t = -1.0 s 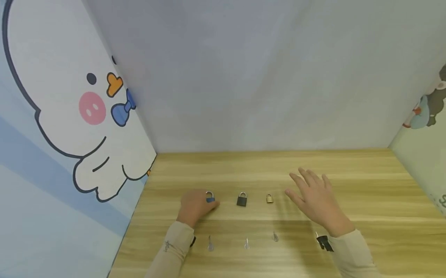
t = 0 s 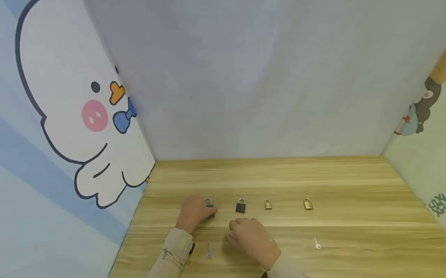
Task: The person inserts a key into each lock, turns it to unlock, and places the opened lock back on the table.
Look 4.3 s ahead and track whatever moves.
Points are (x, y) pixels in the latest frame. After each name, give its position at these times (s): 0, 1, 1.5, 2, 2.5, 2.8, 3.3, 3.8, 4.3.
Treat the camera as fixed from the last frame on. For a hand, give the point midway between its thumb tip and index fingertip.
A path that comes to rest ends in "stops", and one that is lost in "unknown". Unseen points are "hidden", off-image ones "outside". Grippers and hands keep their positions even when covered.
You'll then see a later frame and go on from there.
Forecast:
large silver key: (209, 252) (209, 246) (208, 243) (214, 225) (217, 221) (217, 221) (214, 222) stops
right hand: (228, 228) (211, 245) (210, 237) (214, 221) (216, 217) (216, 215) (211, 217) stops

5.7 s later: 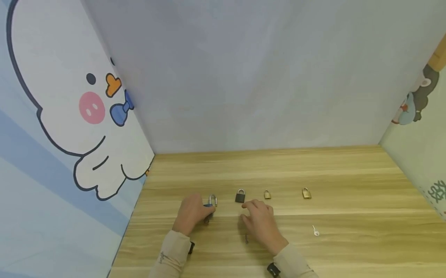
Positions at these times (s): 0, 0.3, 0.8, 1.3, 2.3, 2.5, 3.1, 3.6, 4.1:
left hand: (206, 206) (205, 207) (207, 207) (215, 201) (238, 195) (239, 195) (237, 193) stops
right hand: (238, 207) (242, 207) (252, 206) (257, 208) (257, 212) (258, 213) (252, 222) (245, 236) (244, 235)

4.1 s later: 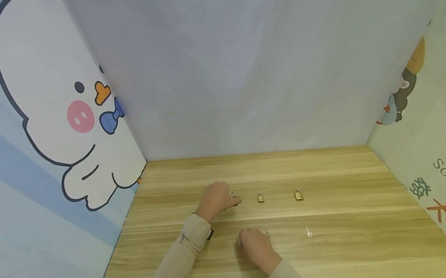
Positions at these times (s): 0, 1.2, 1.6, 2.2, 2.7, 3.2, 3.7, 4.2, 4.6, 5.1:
silver key: (240, 242) (238, 222) (235, 214) (236, 209) (237, 208) (235, 208) hidden hidden hidden hidden
right hand: (239, 239) (235, 218) (233, 210) (234, 207) (233, 205) (230, 206) (228, 205) (229, 203) (228, 206) (246, 201)

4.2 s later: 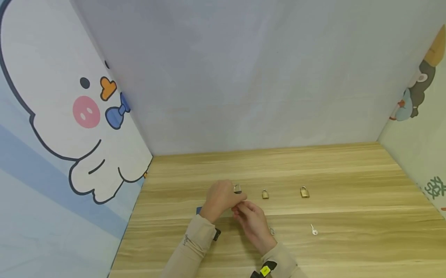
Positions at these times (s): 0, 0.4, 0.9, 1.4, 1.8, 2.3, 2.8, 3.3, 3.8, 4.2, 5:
black padlock: (238, 192) (237, 194) (236, 196) (238, 202) (238, 201) (237, 200) (235, 202) (235, 201) (236, 206) stops
left hand: (233, 194) (232, 195) (230, 199) (232, 202) (232, 202) (232, 201) (229, 201) (227, 200) (231, 204) (230, 207) (231, 209)
right hand: (233, 200) (232, 203) (251, 198) (248, 198) (247, 202) (248, 206) (249, 205) (251, 205) (253, 206) (256, 206) (269, 208)

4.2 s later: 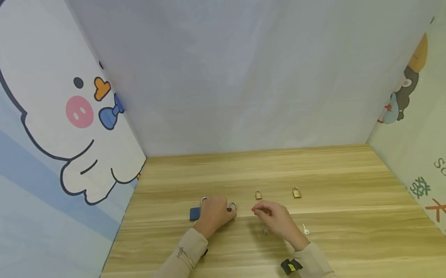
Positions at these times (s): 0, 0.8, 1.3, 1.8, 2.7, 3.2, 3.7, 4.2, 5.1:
small silver key: (265, 231) (265, 231) (265, 231) (265, 231) (265, 231) (264, 230) (263, 229) (262, 219) (261, 210)
left hand: (224, 208) (224, 210) (238, 197) (251, 193) (255, 192) (252, 196) (249, 198) (248, 198) (251, 201)
right hand: (249, 206) (262, 208) (272, 210) (275, 212) (271, 221) (261, 226) (260, 226) (257, 216) (256, 209)

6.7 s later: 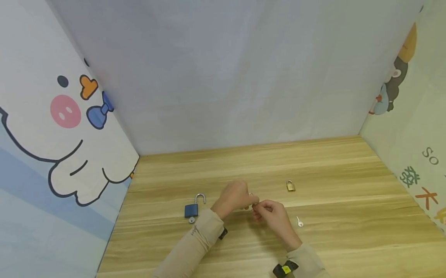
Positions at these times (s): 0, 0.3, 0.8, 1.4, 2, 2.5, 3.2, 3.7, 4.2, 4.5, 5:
left hand: (245, 198) (245, 199) (244, 198) (243, 198) (243, 202) (243, 202) (245, 199) (266, 190) (284, 186) (288, 185) (290, 184)
right hand: (249, 204) (248, 205) (246, 204) (255, 204) (260, 206) (264, 207) (278, 208) (293, 208) (300, 214) stops

